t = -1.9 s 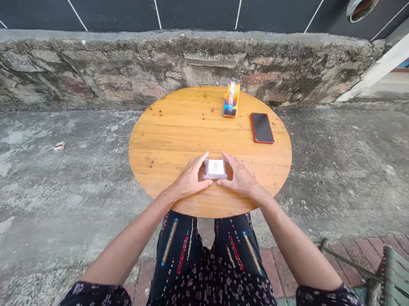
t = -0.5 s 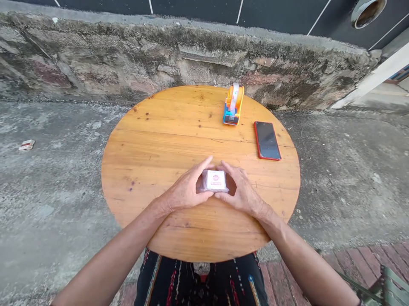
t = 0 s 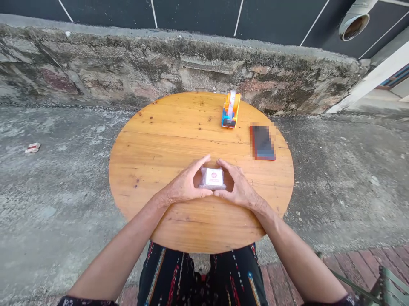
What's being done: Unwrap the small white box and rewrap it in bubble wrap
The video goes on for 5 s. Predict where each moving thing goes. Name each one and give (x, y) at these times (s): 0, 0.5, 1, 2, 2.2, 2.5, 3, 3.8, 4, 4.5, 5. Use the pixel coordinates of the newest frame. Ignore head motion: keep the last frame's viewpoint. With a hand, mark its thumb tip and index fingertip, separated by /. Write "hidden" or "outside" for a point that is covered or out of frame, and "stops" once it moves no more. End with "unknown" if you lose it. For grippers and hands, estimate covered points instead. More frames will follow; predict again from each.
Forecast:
left hand: (210, 193)/(210, 156) (206, 190)/(209, 159) (209, 197)/(212, 161) (209, 194)/(213, 162) (209, 194)/(213, 162) (211, 193)/(214, 163) (211, 191)/(212, 157) (213, 189)/(211, 155) (212, 189)/(212, 155) (215, 200)/(213, 157) (214, 198)/(210, 156)
right hand: (214, 194)/(219, 160) (213, 192)/(217, 161) (227, 177)/(224, 171) (214, 174)/(214, 174) (214, 171)/(213, 174) (214, 168)/(213, 171) (216, 166)/(216, 170) (223, 165)/(223, 167) (227, 163)/(227, 166) (236, 155)/(235, 158) (236, 151)/(235, 155)

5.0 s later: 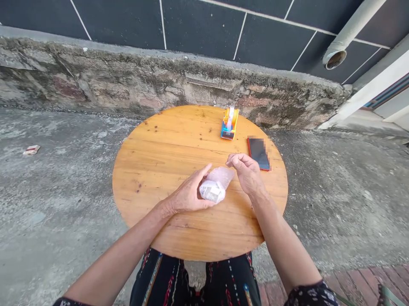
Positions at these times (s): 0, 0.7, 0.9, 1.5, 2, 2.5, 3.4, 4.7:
pink bubble wrap sheet: (217, 184) (212, 183) (210, 181) (208, 182) (212, 183) (214, 179) (219, 182) (205, 181)
left hand: (212, 204)/(210, 164) (210, 199)/(205, 161) (205, 180)/(206, 161) (202, 170)/(205, 173) (199, 169)/(200, 173) (199, 168)/(199, 172) (208, 176)/(206, 162) (187, 172)/(187, 170)
right hand: (234, 160)/(233, 163) (226, 147)/(228, 150) (226, 144)/(226, 147) (221, 140)/(227, 147) (229, 163)/(233, 170) (234, 164)/(234, 176) (236, 186)/(232, 188) (213, 187)/(212, 181)

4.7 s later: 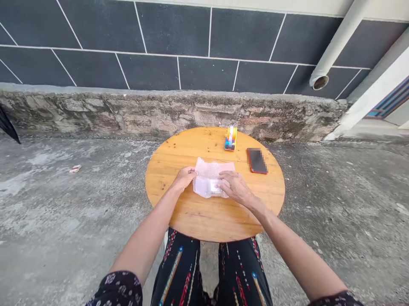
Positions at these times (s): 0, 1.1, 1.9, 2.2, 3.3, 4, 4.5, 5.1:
small white box with red logo: (216, 186) (216, 186) (250, 185) (265, 189) stops
pink bubble wrap sheet: (213, 178) (215, 192) stops
right hand: (218, 183)/(218, 180) (202, 246)/(199, 241) (248, 190)/(248, 173) (265, 191)/(264, 176) (215, 197)/(214, 187) (225, 211)/(222, 201) (226, 211)/(223, 201) (227, 211)/(229, 200)

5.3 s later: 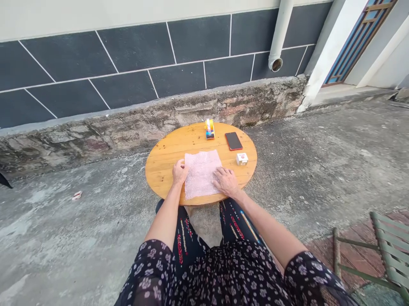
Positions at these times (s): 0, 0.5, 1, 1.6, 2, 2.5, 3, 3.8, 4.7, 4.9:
pink bubble wrap sheet: (203, 173) (203, 173) (203, 173) (203, 173) (203, 173) (203, 173) (209, 173) (204, 168) (207, 166) (207, 166)
left hand: (186, 167)/(185, 161) (186, 167)/(185, 161) (185, 167)/(185, 161) (185, 167)/(185, 162) (185, 167)/(186, 162) (188, 166)/(187, 159) (195, 157)/(192, 150) (189, 160)/(187, 155) (212, 171)/(212, 164) (209, 170)/(210, 163)
right hand: (213, 181)/(213, 174) (213, 180)/(214, 173) (214, 179)/(215, 173) (214, 179)/(215, 173) (215, 178)/(216, 173) (216, 178)/(214, 172) (222, 177)/(218, 170) stops

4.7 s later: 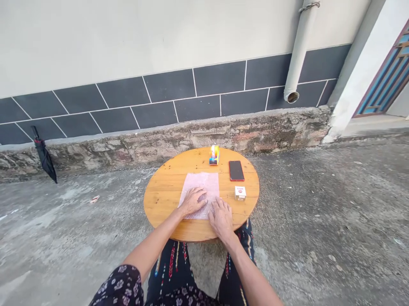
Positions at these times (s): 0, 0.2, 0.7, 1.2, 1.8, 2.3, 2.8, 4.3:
left hand: (206, 201)/(207, 192) (202, 200)/(205, 192) (186, 206)/(189, 198) (187, 207)/(188, 200) (187, 206)/(188, 200) (185, 207)/(188, 199) (184, 208)/(187, 200) (183, 206)/(185, 197)

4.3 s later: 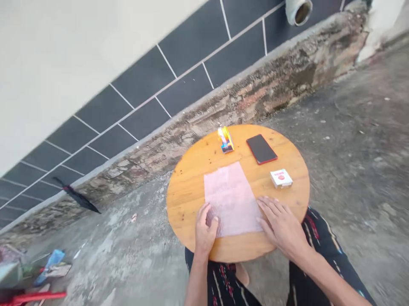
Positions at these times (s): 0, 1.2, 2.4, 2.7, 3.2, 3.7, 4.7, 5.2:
left hand: (212, 216)/(210, 204) (214, 215)/(211, 203) (220, 207)/(218, 197) (221, 208)/(219, 197) (221, 208)/(219, 198) (219, 207)/(219, 197) (218, 208)/(218, 198) (206, 202)/(206, 197)
right hand: (258, 216)/(255, 201) (233, 199)/(230, 187) (238, 194)/(236, 193) (240, 194)/(237, 188) (231, 202)/(228, 192) (237, 199)/(231, 191) (248, 197)/(244, 191) (280, 187)/(273, 169)

